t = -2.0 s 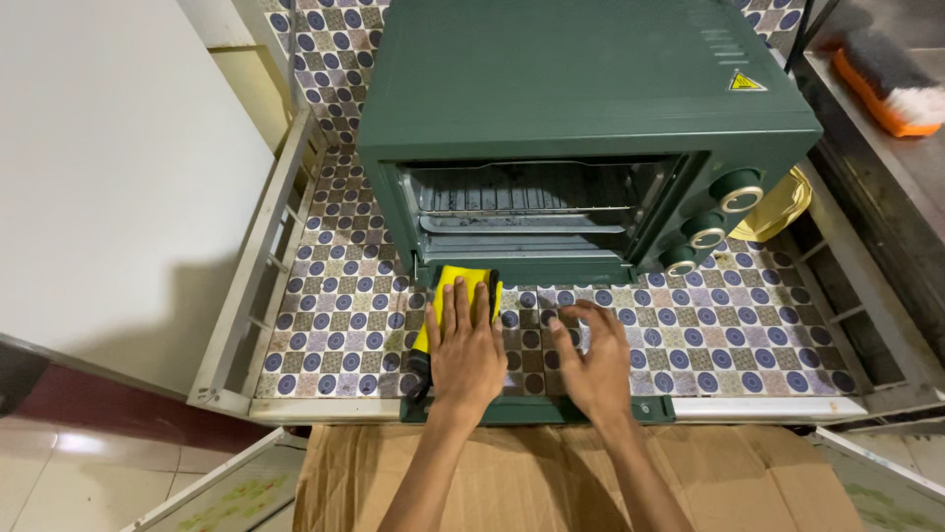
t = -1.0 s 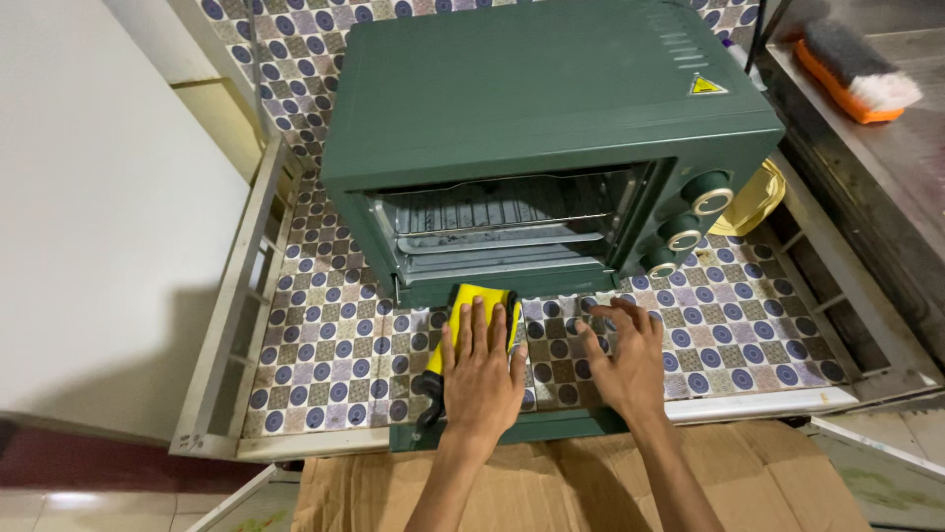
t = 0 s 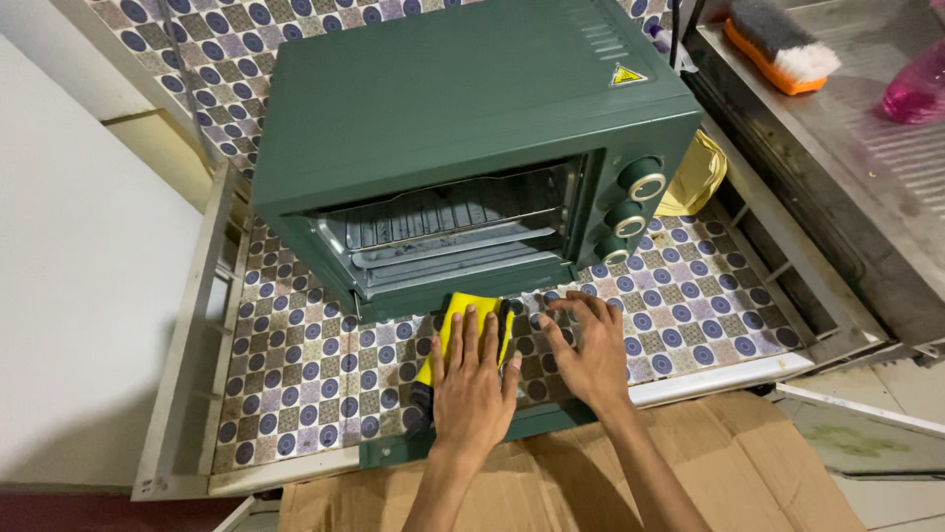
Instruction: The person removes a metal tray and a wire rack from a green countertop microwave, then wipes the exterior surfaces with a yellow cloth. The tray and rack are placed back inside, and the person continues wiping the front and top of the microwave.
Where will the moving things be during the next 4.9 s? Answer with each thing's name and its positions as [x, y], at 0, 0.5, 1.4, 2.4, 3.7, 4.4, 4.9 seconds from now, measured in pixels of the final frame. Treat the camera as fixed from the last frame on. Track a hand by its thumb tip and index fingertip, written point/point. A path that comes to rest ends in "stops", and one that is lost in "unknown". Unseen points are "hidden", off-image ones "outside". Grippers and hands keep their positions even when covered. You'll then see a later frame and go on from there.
yellow cloth with black edging: [468, 338] [470, 295] [503, 291] [536, 282] [539, 318] [531, 306] [553, 326]
left hand: [517, 359]/[489, 314] [517, 303]/[492, 265] [552, 303]/[530, 262] [582, 298]/[568, 257] [583, 339]/[562, 290] [458, 357]/[435, 334] [460, 362]/[435, 336]
right hand: [543, 321]/[556, 307] [548, 319]/[559, 304] [585, 300]/[588, 287] [627, 299]/[628, 279] [584, 307]/[565, 297] [506, 304]/[552, 266] [522, 349]/[558, 305]

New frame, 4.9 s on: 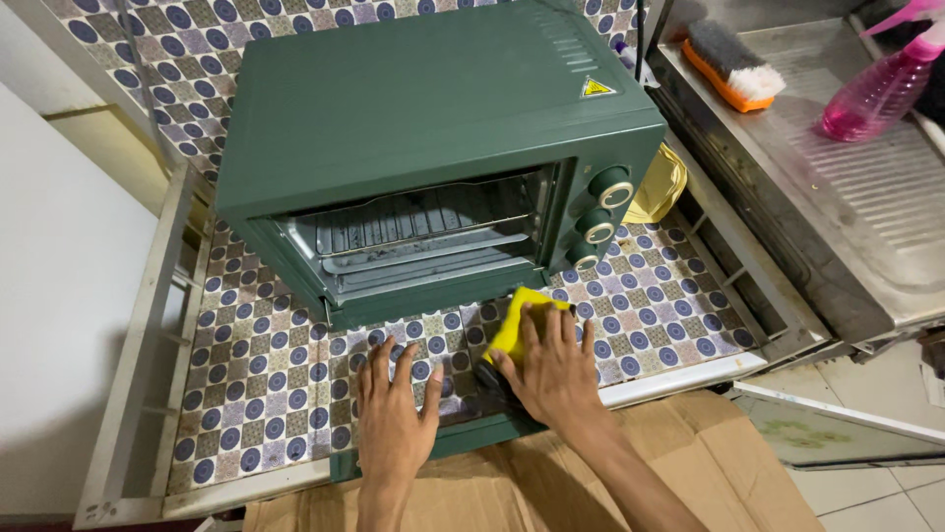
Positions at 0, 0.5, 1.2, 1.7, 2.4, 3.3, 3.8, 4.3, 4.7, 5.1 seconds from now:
yellow cloth with black edging: [529, 334] [533, 322] [545, 350] [533, 305] [547, 348] [545, 344] [530, 312] [519, 351] [508, 335] [497, 322]
right hand: [499, 358]/[533, 312] [489, 342]/[526, 290] [521, 379]/[534, 321] [505, 326]/[523, 277] [518, 377]/[539, 320] [516, 374]/[532, 317] [495, 334]/[517, 280] [485, 385]/[508, 322] [469, 367]/[495, 306] [458, 351]/[483, 293]

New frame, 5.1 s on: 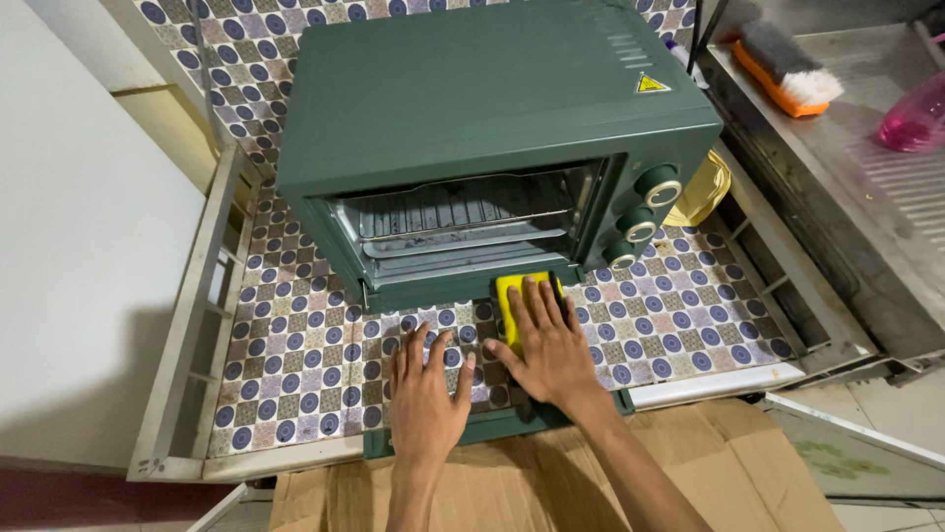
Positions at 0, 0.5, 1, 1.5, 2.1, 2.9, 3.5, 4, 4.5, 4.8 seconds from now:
yellow cloth with black edging: [530, 315] [521, 362] [509, 319] [515, 378] [507, 382] [504, 383] [481, 360] [476, 398] [465, 339] [465, 332]
left hand: [469, 360]/[445, 334] [468, 360]/[443, 335] [458, 357]/[444, 335] [457, 358]/[445, 336] [453, 357]/[444, 336] [513, 368]/[506, 342] [516, 358]/[493, 313] [514, 397]/[487, 352] [499, 331]/[476, 291] [500, 325]/[475, 288]
right hand: [489, 340]/[517, 284] [486, 400]/[506, 332] [477, 344]/[492, 294] [493, 416]/[494, 355] [475, 409]/[489, 347] [558, 343]/[538, 315] [558, 339]/[546, 324] [542, 346]/[536, 328] stops

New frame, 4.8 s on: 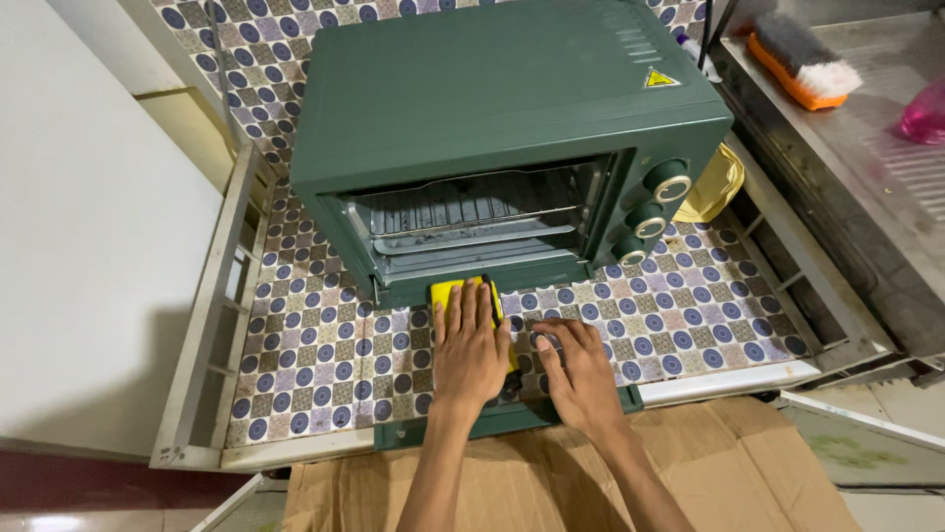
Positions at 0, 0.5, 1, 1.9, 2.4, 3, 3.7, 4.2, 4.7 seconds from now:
yellow cloth with black edging: [471, 328] [470, 389] [460, 335] [454, 395] [439, 328] [440, 390] [426, 353] [421, 340] [421, 400]
left hand: [505, 321]/[481, 284] [507, 387]/[477, 343] [491, 328]/[468, 291] [492, 390]/[465, 345] [472, 319]/[448, 284] [479, 385]/[449, 342] [462, 342]/[436, 303] [457, 332]/[431, 295] [460, 396]/[428, 355]

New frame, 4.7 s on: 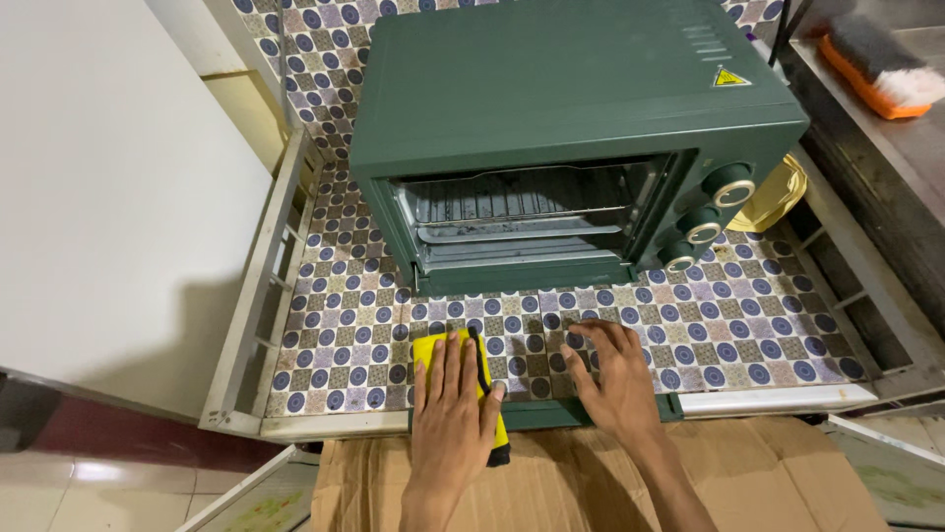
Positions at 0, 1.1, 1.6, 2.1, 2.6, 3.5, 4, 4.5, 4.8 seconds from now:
yellow cloth with black edging: [456, 387] [448, 333] [443, 394] [444, 328] [442, 335] [444, 380] [443, 396] [434, 394] [437, 354]
left hand: [496, 388]/[465, 344] [486, 326]/[449, 291] [484, 384]/[443, 347] [476, 314]/[436, 285] [474, 319]/[434, 292] [468, 364]/[429, 328] [467, 387]/[422, 358] [439, 387]/[419, 353] [445, 351]/[423, 316]

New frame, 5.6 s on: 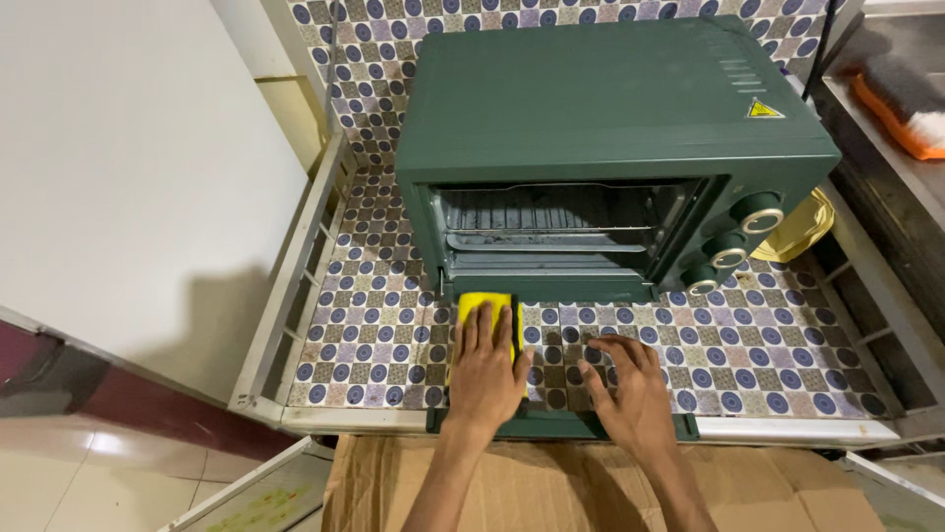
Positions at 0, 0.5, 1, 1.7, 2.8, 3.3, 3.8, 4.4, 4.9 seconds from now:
yellow cloth with black edging: [487, 340] [487, 309] [480, 315] [479, 335] [489, 312] [492, 308] [481, 298] [513, 303] [484, 298]
left hand: [528, 347]/[502, 308] [523, 313]/[497, 276] [518, 320]/[492, 282] [519, 341]/[489, 301] [527, 319]/[501, 278] [529, 315]/[503, 276] [518, 300]/[487, 266] [546, 307]/[524, 269] [522, 295]/[491, 265]

